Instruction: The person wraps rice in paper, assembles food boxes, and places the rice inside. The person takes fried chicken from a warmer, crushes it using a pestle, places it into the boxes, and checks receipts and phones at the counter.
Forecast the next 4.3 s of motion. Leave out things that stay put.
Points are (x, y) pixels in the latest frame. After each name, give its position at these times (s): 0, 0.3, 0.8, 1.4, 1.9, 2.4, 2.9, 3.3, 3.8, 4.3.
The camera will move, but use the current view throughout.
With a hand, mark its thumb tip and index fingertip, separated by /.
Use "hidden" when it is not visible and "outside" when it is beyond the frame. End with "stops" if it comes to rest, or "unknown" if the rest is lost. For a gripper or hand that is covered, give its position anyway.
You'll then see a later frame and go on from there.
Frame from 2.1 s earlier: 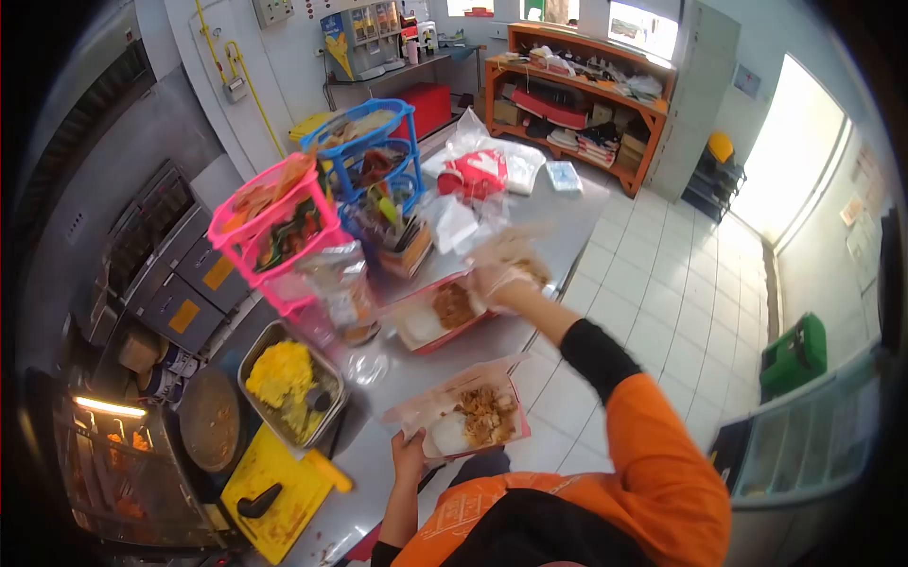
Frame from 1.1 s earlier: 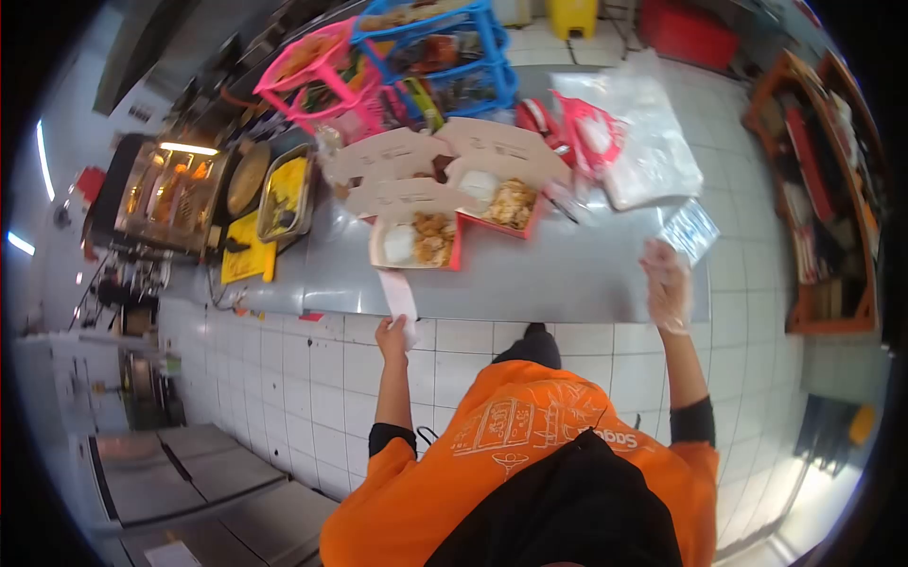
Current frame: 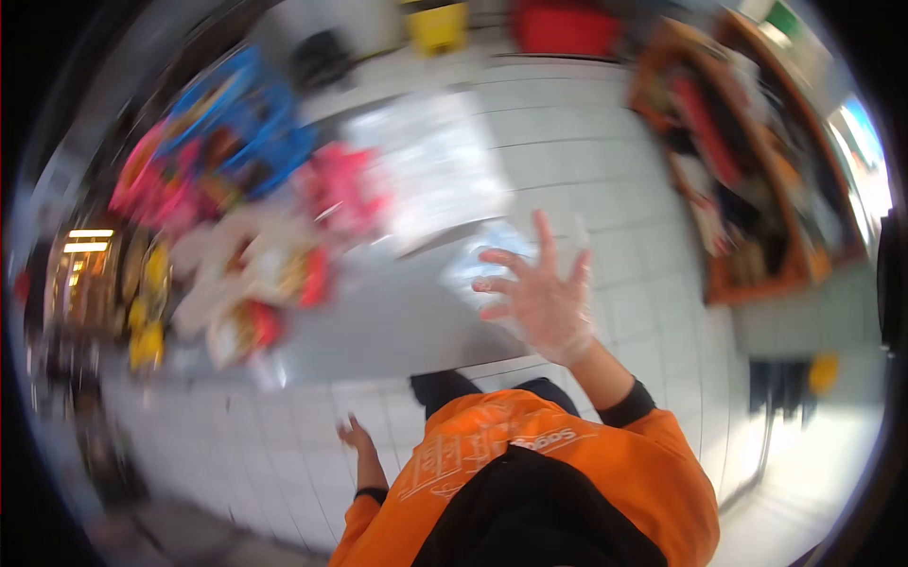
left hand: (351, 412)/(339, 417) (467, 392)/(457, 389) (586, 280)/(579, 279) (642, 104)/(636, 104) (710, 103)/(707, 102) (713, 45)/(709, 37) (702, 50)/(697, 38) (706, 53)/(701, 39) (725, 51)/(724, 42) (715, 40)/(715, 36)
right hand: (560, 259)/(510, 241) (696, 230)/(691, 253) (708, 262)/(699, 274) (782, 173)/(782, 173) (798, 120)/(790, 118) (798, 114)/(799, 117) (796, 110)/(797, 118) (790, 100)/(792, 109) (791, 107)/(793, 117) (794, 118)/(796, 127)

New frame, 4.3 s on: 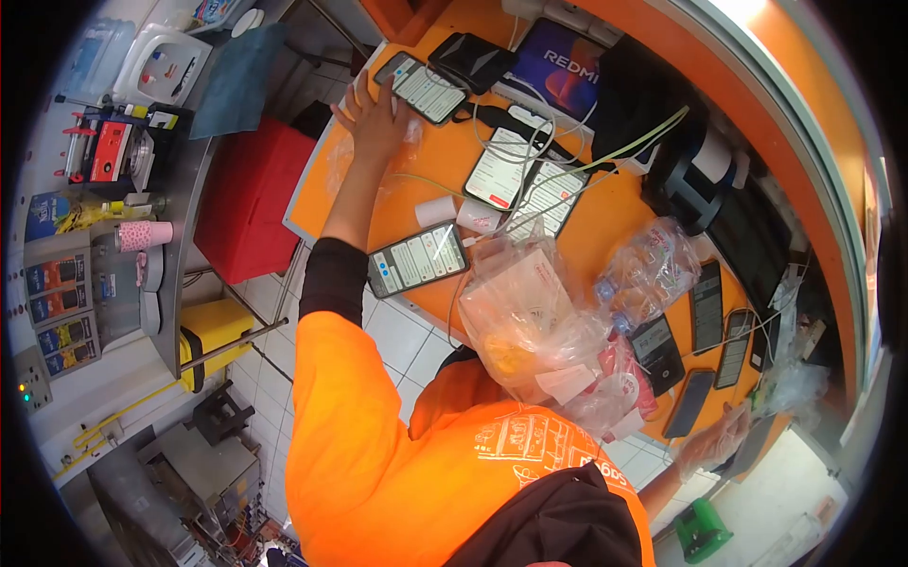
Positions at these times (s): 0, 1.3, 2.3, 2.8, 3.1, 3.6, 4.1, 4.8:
long curled receipt strip: (712, 156) (712, 156) (712, 156) (712, 156) (712, 156) (745, 187) (650, 351) (445, 290)
left hand: (403, 103)/(391, 78) (552, 189)/(553, 169) (540, 230)/(530, 200) (555, 212)/(570, 180) (697, 219)/(719, 189) (748, 205)/(743, 190) (581, 449)/(595, 451) (391, 336)/(364, 303)
right hand: (742, 414)/(747, 402) (714, 381)/(723, 372) (708, 396)/(720, 386) (707, 398)/(718, 393) (706, 411)/(715, 405) (690, 470)/(695, 460) (717, 433)/(723, 423) (710, 430)/(718, 422)

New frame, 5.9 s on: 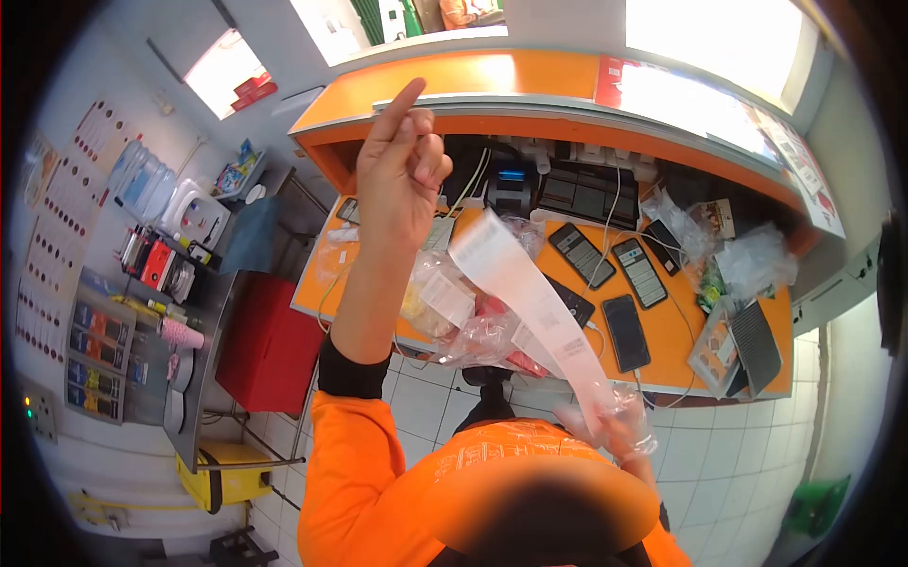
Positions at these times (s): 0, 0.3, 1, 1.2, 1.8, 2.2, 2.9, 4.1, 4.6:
long curled receipt strip: (536, 305) (605, 353) (612, 375) (610, 380) (606, 405) (578, 391) (566, 349) (587, 382) (500, 306)
left hand: (408, 124)/(415, 93) (593, 400)/(592, 386) (629, 403)/(638, 377) (635, 420)/(645, 402) (620, 431)/(631, 408) (563, 359)/(575, 353) (571, 336)/(560, 317) (608, 400)/(607, 380) (529, 307)/(524, 299)
right hand: (597, 410)/(598, 406) (616, 416)/(621, 404) (619, 415)/(626, 407) (600, 425)/(616, 400) (618, 428)/(607, 408) (613, 419)/(606, 414) (579, 423)/(582, 413) (618, 395)/(603, 385) (584, 366)/(580, 357)

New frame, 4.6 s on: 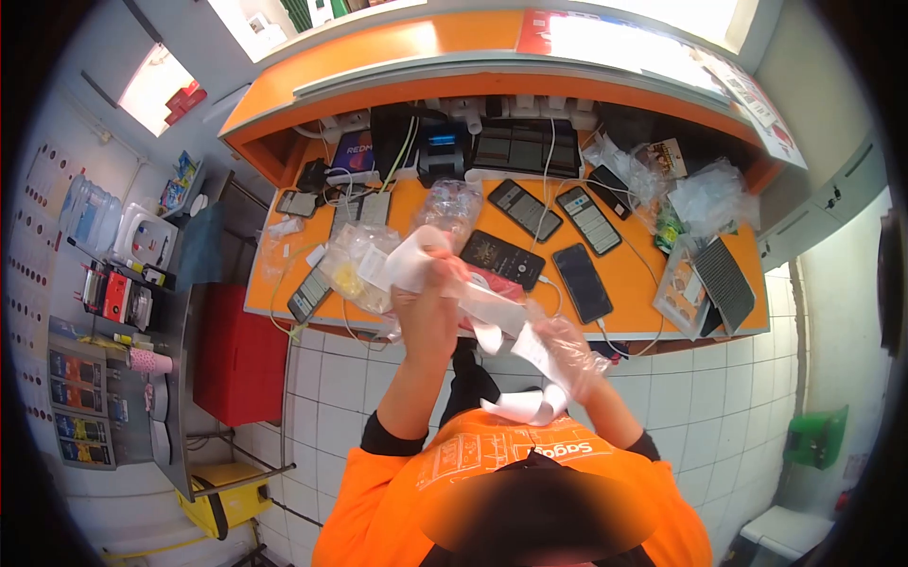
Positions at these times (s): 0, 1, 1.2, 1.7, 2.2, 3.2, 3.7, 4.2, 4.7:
long curled receipt strip: (426, 266) (478, 82) (506, 74) (455, 62) (497, 271) (446, 320) (459, 316) (456, 320) (453, 323)
torn white receipt: (536, 361) (522, 102) (543, 132) (522, 85) stops
left hand: (458, 263)/(452, 255) (476, 98)/(497, 85) (490, 94)/(507, 83) (498, 64)/(500, 50) (517, 300)/(514, 284) (454, 324)/(449, 317) (466, 320)/(461, 311) (463, 324)/(459, 316) (459, 327)/(457, 319)
right hand: (537, 321)/(533, 313) (511, 91)/(518, 101) (515, 85)/(523, 94) (590, 150)/(593, 155) (545, 261)/(553, 245) (583, 247)/(587, 229) (575, 254)/(581, 233) (581, 237)/(590, 219) (594, 247)/(602, 235)

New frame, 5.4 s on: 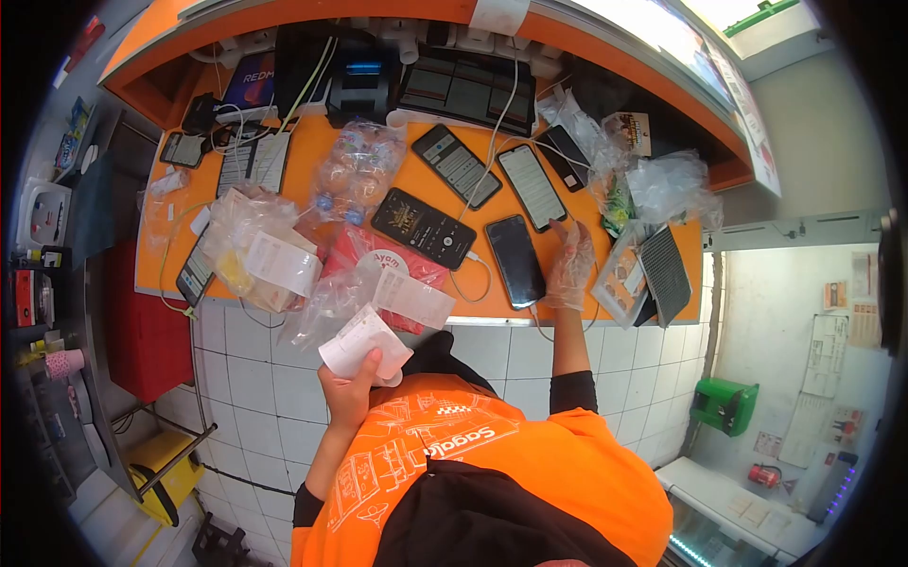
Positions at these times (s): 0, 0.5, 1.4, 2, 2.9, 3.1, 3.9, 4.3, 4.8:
long curled receipt strip: (365, 346) (411, 338) (461, 350) (461, 334) (451, 55) (544, 35) (581, 39) (696, 454) (701, 477)
torn white receipt: hidden hidden hidden hidden (593, 67) (591, 48) (597, 42) (597, 42) hidden
left hand: (374, 353)/(368, 338) (420, 351)/(414, 334) (485, 356)/(480, 350) (496, 346)/(490, 329) (506, 67)/(518, 52) (568, 48)/(590, 51) (626, 59)/(614, 41) (697, 472)/(701, 468) (690, 490)/(692, 491)
right hand: (571, 244)/(565, 219) (505, 302)/(505, 262) (501, 379)/(502, 371) (496, 357)/(490, 343) (604, 80)/(612, 65) (601, 46)/(604, 53) (653, 268)/(672, 242) (737, 465)/(735, 434) (715, 485)/(711, 463)

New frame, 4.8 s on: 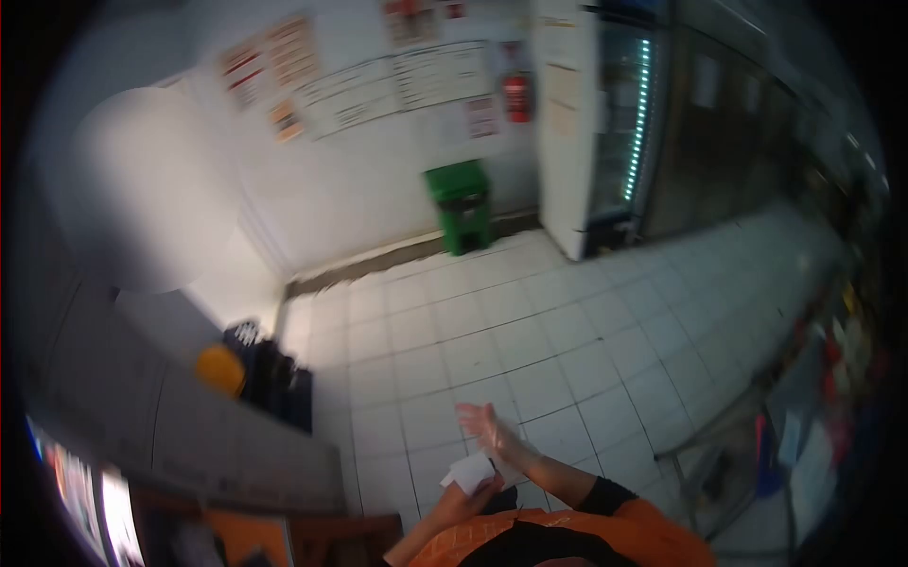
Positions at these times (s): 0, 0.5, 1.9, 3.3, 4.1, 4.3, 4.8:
long curled receipt strip: (470, 473) (686, 277) (799, 197) (858, 196) hidden hidden hidden
left hand: (503, 481)/(505, 473) (689, 273)/(689, 293) (800, 190)/(802, 192) (859, 195)/(861, 197) unknown
right hand: (489, 405)/(461, 402) (718, 305)/(695, 294) (798, 202)/(797, 208) (865, 200)/(866, 198) unknown

